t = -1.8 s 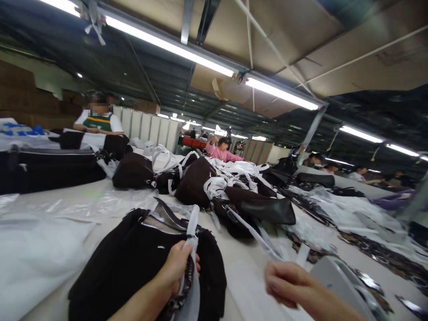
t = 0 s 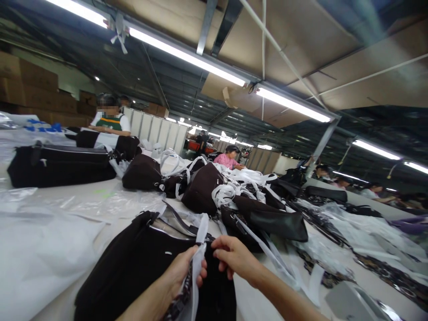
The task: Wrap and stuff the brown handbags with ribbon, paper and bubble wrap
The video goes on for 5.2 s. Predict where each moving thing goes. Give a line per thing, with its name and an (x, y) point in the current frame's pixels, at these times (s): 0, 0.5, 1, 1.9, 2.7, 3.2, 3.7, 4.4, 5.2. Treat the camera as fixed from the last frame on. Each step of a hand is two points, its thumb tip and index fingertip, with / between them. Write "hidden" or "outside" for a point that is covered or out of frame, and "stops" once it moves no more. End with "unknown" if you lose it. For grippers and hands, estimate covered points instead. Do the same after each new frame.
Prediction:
dark brown handbag: (154, 272) (157, 269) (156, 270) (155, 273) (152, 278) (157, 279) (160, 292) stops
white wrapping paper strip: (194, 281) (192, 280) (197, 278) (201, 281) (200, 295) (202, 302) (204, 315) (195, 313) (194, 307)
right hand: (215, 253)/(210, 248) (212, 251)/(209, 246) (207, 251)/(207, 249) (207, 254)/(211, 254) (200, 250)/(205, 260) (209, 296)/(212, 278) (214, 313)/(209, 295) (202, 320)/(203, 311) (205, 317)/(196, 313)

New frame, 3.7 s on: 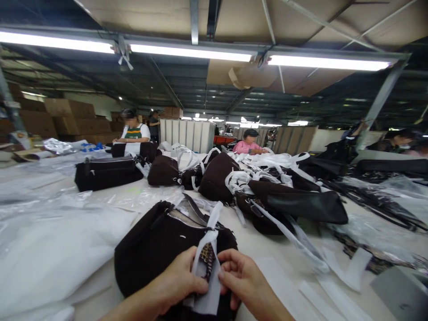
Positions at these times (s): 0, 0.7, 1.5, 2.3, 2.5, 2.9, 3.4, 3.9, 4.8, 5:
dark brown handbag: (171, 257) (171, 260) (171, 260) (168, 258) (169, 258) (163, 257) (161, 261) (164, 260) stops
white wrapping paper strip: (207, 276) (200, 275) (200, 270) (200, 270) (197, 269) (200, 266) (193, 275) (196, 284) (202, 268) (200, 264)
left hand: (206, 289)/(212, 264) (202, 293)/(209, 274) (211, 280)/(209, 275) (206, 282)/(209, 268) (208, 277)/(209, 267) (204, 280)/(206, 267) (205, 269)/(205, 277) (203, 288)/(200, 287) (187, 291)/(199, 266) (178, 288)/(196, 264)
right hand: (213, 274)/(214, 263) (206, 280)/(209, 275) (209, 278)/(201, 275) (208, 259)/(214, 260) (204, 255)/(216, 257) (206, 252)/(209, 254) (210, 256)/(203, 258) (197, 258)/(196, 258) (200, 259)/(199, 260) (202, 259)/(200, 258)

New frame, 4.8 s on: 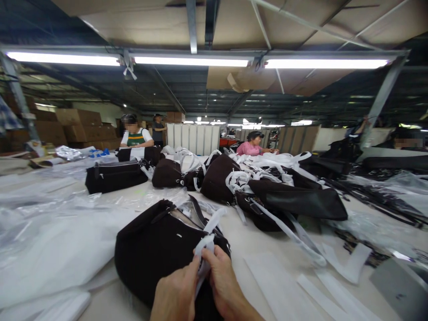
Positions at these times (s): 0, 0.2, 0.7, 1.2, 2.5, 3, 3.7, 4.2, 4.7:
white wrapping paper strip: (203, 259) (200, 254) (201, 253) (196, 276) (195, 276) (195, 280) (196, 284) (191, 287) (197, 284)
left hand: (189, 279)/(200, 257) (181, 276)/(197, 256) (182, 278)/(199, 258) (199, 242)/(198, 256) (201, 247)/(207, 258) (203, 249)/(210, 259) (206, 254)/(205, 270) (199, 258)/(206, 270) (201, 266)/(208, 266)
right hand: (200, 250)/(200, 251) (201, 248)/(200, 249) (200, 253)/(200, 249) (204, 251)/(204, 248) (206, 258)/(209, 260) (202, 261)/(215, 264) (202, 264)/(217, 266) (203, 264)/(214, 264) (200, 264)/(205, 268)

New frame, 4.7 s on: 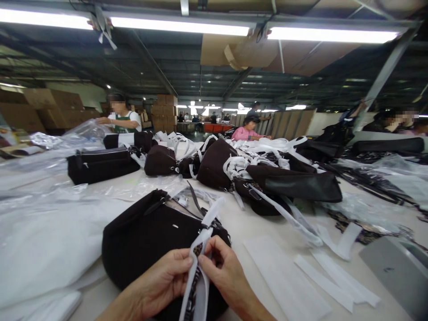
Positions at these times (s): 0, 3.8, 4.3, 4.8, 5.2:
dark brown handbag: (164, 248) (169, 238) (156, 252) stops
white wrapping paper strip: (197, 278) (195, 253) (188, 268) (191, 269) (187, 271)
left hand: (200, 260)/(208, 259) (206, 262)/(197, 260) (204, 259)/(197, 257) (204, 264)/(200, 258) (196, 244)/(198, 253)

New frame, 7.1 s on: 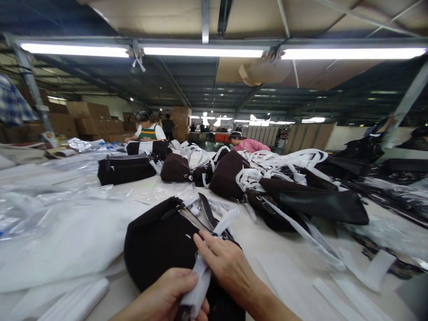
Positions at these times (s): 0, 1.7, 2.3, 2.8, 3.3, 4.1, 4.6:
white wrapping paper strip: (199, 281) hidden hidden (210, 273) (207, 275) (201, 267) (195, 270)
right hand: (209, 252)/(197, 239) outside unknown

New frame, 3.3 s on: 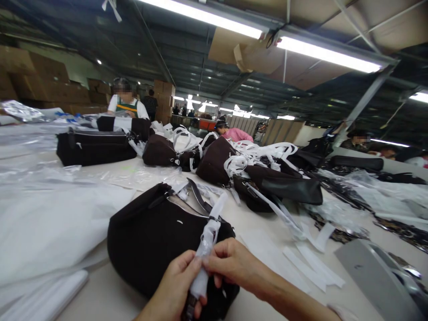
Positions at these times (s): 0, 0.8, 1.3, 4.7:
dark brown handbag: (169, 243) (169, 239) (169, 239) (187, 218)
white wrapping paper strip: (204, 259) (197, 249) (197, 252) (233, 221)
left hand: (209, 252)/(207, 266) (199, 239)/(203, 250) (197, 237)/(189, 252) (168, 217)/(187, 192)
right hand: (204, 263)/(213, 277) (200, 260)/(208, 263) (199, 248)/(193, 243) (268, 182)/(262, 169)

